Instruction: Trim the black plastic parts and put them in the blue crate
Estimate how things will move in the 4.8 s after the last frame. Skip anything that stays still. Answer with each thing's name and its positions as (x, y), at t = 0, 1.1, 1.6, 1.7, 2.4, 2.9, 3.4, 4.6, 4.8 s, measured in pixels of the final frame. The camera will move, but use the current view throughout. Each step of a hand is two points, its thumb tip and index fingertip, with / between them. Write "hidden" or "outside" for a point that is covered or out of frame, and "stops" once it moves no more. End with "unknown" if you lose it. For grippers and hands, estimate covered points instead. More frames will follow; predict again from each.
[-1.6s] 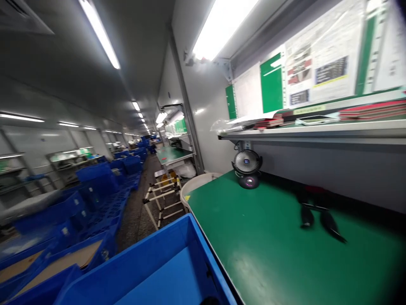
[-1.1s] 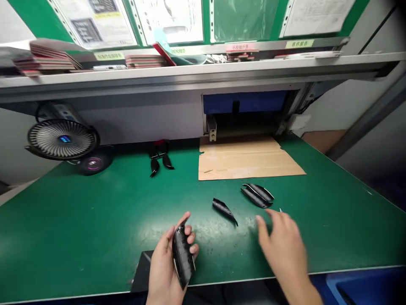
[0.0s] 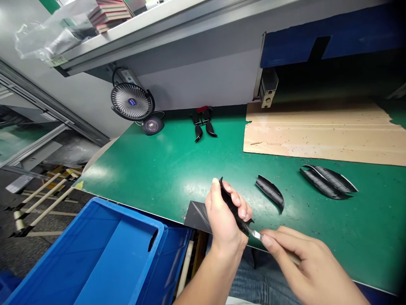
curved black plastic part: (233, 208) (236, 210) (236, 176) (239, 183) stops
curved black plastic part: (270, 191) (270, 191) (274, 193) (278, 218) (235, 207) (239, 210) (239, 212) (228, 203) (231, 203)
utility knife: (266, 241) (292, 245) (310, 215) (329, 229) (272, 246) (271, 245) (271, 240) (289, 257) (273, 259)
left hand: (217, 180)/(231, 192) (224, 186)/(225, 188) (231, 163)/(232, 161) (248, 171)/(258, 181) (211, 169)/(228, 184) (214, 171)/(235, 190) (213, 174)/(236, 196) (203, 170)/(212, 177) (205, 170)/(215, 176)
right hand: (267, 244)/(276, 266) (274, 245)/(275, 234) (309, 216)/(298, 208) (319, 226)/(302, 216) (274, 252)/(260, 235) (272, 250)/(264, 256) (275, 246)/(265, 246) (270, 240)/(259, 222) (252, 246)/(244, 219)

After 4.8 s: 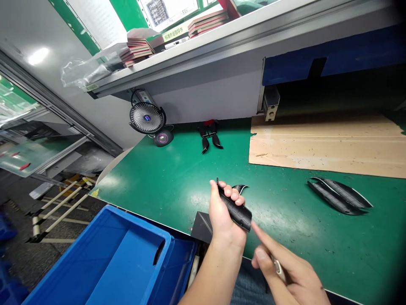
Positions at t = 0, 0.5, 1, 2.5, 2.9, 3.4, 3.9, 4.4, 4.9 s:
curved black plastic part: (237, 212) (222, 187) (230, 191) stops
curved black plastic part: (334, 199) (328, 194) (297, 247) (260, 231) (260, 232) (259, 231) (257, 223) (279, 222) (278, 221)
utility knife: (277, 266) (336, 216) (324, 264) (277, 249) (279, 248) (280, 246) (301, 252) (348, 264) (348, 263)
left hand: (213, 180)/(222, 186) (231, 178)/(227, 176) (285, 196)/(305, 217) (236, 202)/(237, 226) (236, 202)/(237, 226) (236, 200)/(237, 226) (236, 194)/(235, 215) (253, 200)/(266, 213) (255, 199)/(266, 213)
right hand: (258, 255)/(250, 228) (330, 214)/(324, 204) (328, 252)/(295, 247) (280, 249)/(266, 226) (279, 249)/(264, 226) (284, 253)/(268, 230) (289, 257)/(292, 235) (310, 242)/(310, 229) (308, 241)/(311, 235)

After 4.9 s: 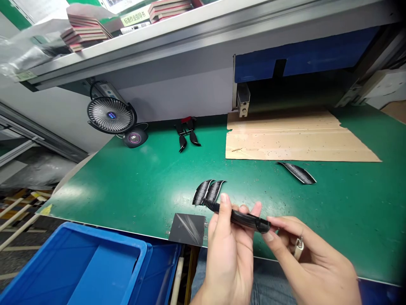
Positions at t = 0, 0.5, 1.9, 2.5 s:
curved black plastic part: (240, 218) (246, 221) (278, 194) (278, 194)
curved black plastic part: (299, 173) (299, 173) (226, 225) (225, 233)
utility knife: (299, 247) (297, 246) (254, 247) (248, 241)
left hand: (223, 198)/(233, 210) (229, 202)/(239, 210) (192, 197)/(200, 220) (191, 207)/(201, 232)
right hand: (269, 232)/(271, 226) (268, 237)/(266, 227) (256, 250)/(248, 219) (249, 248)/(237, 233)

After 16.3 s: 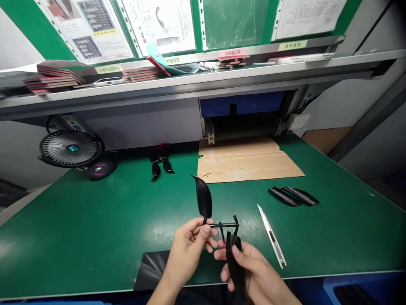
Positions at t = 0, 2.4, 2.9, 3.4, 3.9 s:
utility knife: (271, 236) hidden (270, 239) (234, 270) (210, 280)
curved black plastic part: (204, 197) (165, 262) (179, 250) (180, 253) (173, 257)
curved black plastic part: (235, 263) hidden (229, 234) stops
left hand: (211, 228)/(214, 227) (172, 283)/(175, 244) (172, 224)/(177, 221) (164, 227)/(170, 233) (156, 229)/(168, 238)

